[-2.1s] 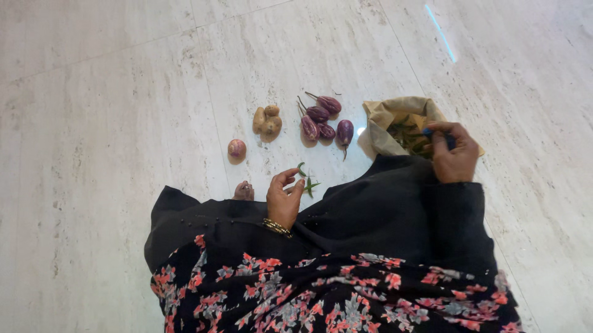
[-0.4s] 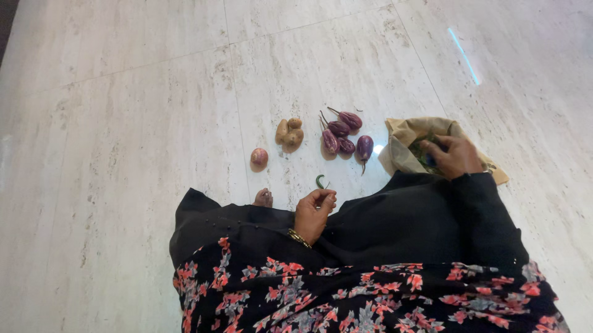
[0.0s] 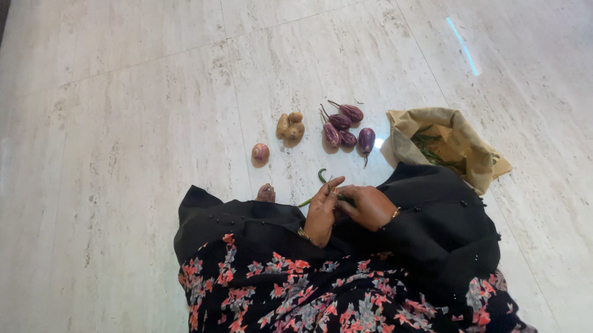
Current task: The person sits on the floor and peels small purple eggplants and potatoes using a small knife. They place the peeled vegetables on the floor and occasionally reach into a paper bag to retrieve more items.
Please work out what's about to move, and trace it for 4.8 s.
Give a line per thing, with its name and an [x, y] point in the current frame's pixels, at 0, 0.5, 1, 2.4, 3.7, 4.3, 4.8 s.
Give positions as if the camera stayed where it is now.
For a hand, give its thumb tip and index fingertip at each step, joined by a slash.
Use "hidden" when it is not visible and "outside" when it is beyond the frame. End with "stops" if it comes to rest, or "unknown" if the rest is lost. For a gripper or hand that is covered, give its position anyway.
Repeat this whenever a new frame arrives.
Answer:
small blue-handled knife: hidden hidden hidden [334, 189] [348, 188] [358, 182] [350, 175]
bunch of green chilies: hidden hidden hidden [309, 195] [308, 192] [321, 192] [326, 199]
long green chili: [309, 201] [327, 191] hidden [323, 191] [330, 187] [334, 185] [327, 198]
left hand: [336, 187]/[346, 176] [316, 184]/[324, 184] [335, 192]/[333, 187] [327, 185]/[324, 184] [321, 180]/[319, 181] [320, 179]/[318, 181] [318, 180]/[320, 168]
right hand: [338, 203]/[334, 193] [337, 203]/[334, 189] [338, 199]/[335, 191] [343, 192]/[330, 183] [343, 192]/[342, 188] [351, 181]/[353, 180] [360, 176]/[351, 170]

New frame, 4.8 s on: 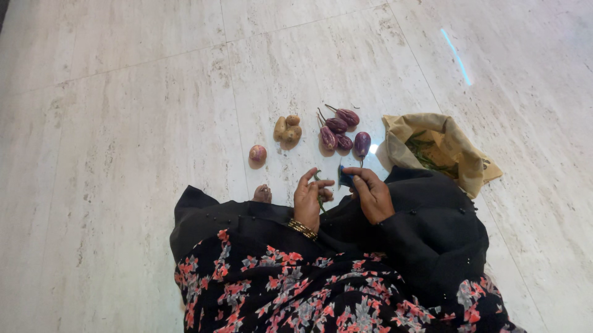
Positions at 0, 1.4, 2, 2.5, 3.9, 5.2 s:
small blue-handled knife: [346, 177] [343, 191] [347, 190] [348, 190] [349, 191] hidden
long green chili: [322, 199] hidden [326, 184] [325, 185] [325, 191] [329, 197]
left hand: [314, 181]/[316, 170] [326, 181]/[326, 186] [318, 176]/[317, 182] [312, 174]/[315, 184] [320, 179]/[319, 172] [325, 186]/[326, 179]
right hand: [356, 178]/[347, 172] [331, 192]/[332, 181] [335, 188]/[336, 184] [336, 190]/[335, 185] [335, 191]/[335, 185] [431, 183]/[434, 171]

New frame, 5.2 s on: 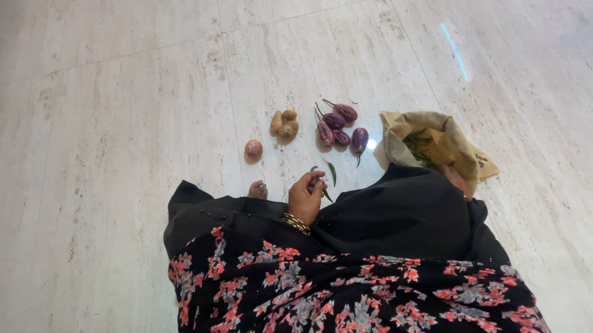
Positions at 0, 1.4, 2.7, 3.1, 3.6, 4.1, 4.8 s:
small blue-handled knife: hidden [407, 151] [341, 185] [343, 184] stops
bunch of green chilies: [325, 192] [328, 192] hidden [330, 192] [297, 201] stops
left hand: [322, 182]/[323, 174] [329, 177]/[328, 174] [329, 174]/[336, 174] [328, 175]/[334, 178] [335, 179]/[337, 182] stops
right hand: [428, 179]/[431, 167] [403, 147]/[401, 144] [339, 184]/[337, 178] stops

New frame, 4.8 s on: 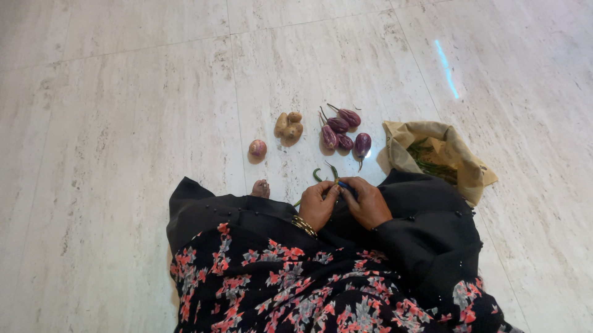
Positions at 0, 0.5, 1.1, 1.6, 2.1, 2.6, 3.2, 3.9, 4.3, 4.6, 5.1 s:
left hand: [338, 187]/[339, 187] [337, 187]/[337, 186] [337, 187]/[336, 187] [336, 186]/[340, 188] [339, 191]/[342, 190] [334, 185]/[333, 184] [327, 180]/[327, 177] [330, 183]/[331, 179] [327, 181]/[327, 177] [332, 184]/[333, 181] [335, 185]/[335, 181]

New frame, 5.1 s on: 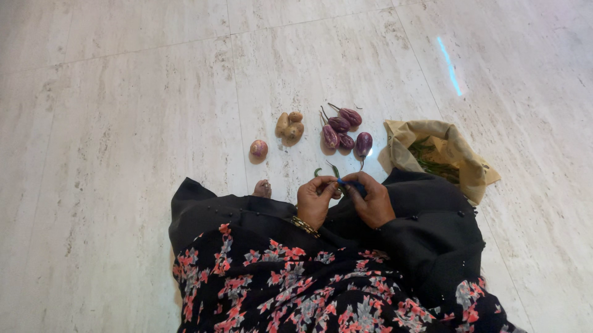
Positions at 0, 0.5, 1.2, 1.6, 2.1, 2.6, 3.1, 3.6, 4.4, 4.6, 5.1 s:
small blue-handled knife: [350, 186] [349, 186] [371, 176] [388, 164] [406, 150] [422, 138] [346, 188] [341, 184] [344, 185] [344, 184] [348, 187]
bunch of green chilies: hidden hidden [326, 193] [327, 192] [312, 198] [296, 205] hidden hidden hidden hidden hidden
small green chili: hidden hidden hidden hidden hidden [421, 162] [335, 188] [330, 183] hidden hidden hidden
left hand: [336, 185]/[337, 181] [332, 181]/[333, 178] [324, 178]/[324, 176] [326, 187]/[325, 182] [330, 189]/[331, 187] [333, 187]/[335, 186] [334, 182]/[333, 182] [329, 182]/[329, 179] [324, 177]/[328, 177] [328, 181]/[332, 176] [328, 180]/[331, 176]
right hand: [347, 187]/[346, 180] [344, 189]/[343, 181] [368, 176]/[367, 169] [428, 154]/[426, 149] [420, 152]/[424, 147] [417, 141]/[416, 135] [341, 192]/[340, 182] [339, 187]/[332, 173] [338, 187]/[337, 179] stops

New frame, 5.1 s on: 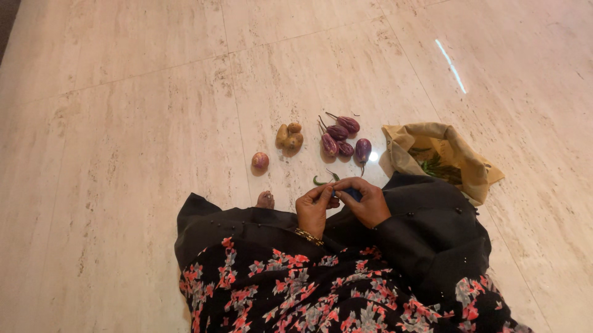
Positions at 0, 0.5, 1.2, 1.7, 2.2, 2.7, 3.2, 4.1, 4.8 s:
small blue-handled knife: [348, 194] [344, 195] [346, 194] [344, 195] [346, 194] [345, 195] [390, 167] hidden [381, 170]
bunch of green chilies: hidden hidden hidden hidden hidden hidden [325, 197] [329, 201] [299, 207]
small green chili: hidden hidden [331, 189] [330, 191] [329, 192] [329, 194] [329, 195] [331, 204] hidden
left hand: [329, 188]/[332, 184] [326, 187]/[328, 183] [326, 188]/[329, 185] [326, 188]/[331, 184] [329, 190]/[331, 186] [324, 187]/[326, 187] [317, 184]/[319, 184] [324, 190]/[325, 190] [333, 188]/[335, 184]
right hand: [338, 195]/[338, 188] [339, 197]/[338, 190] [339, 195]/[338, 188] [338, 197]/[338, 189] [339, 196]/[339, 188] [339, 197]/[340, 190] [385, 169]/[384, 163] [436, 173]/[444, 167] [376, 172]/[374, 178]

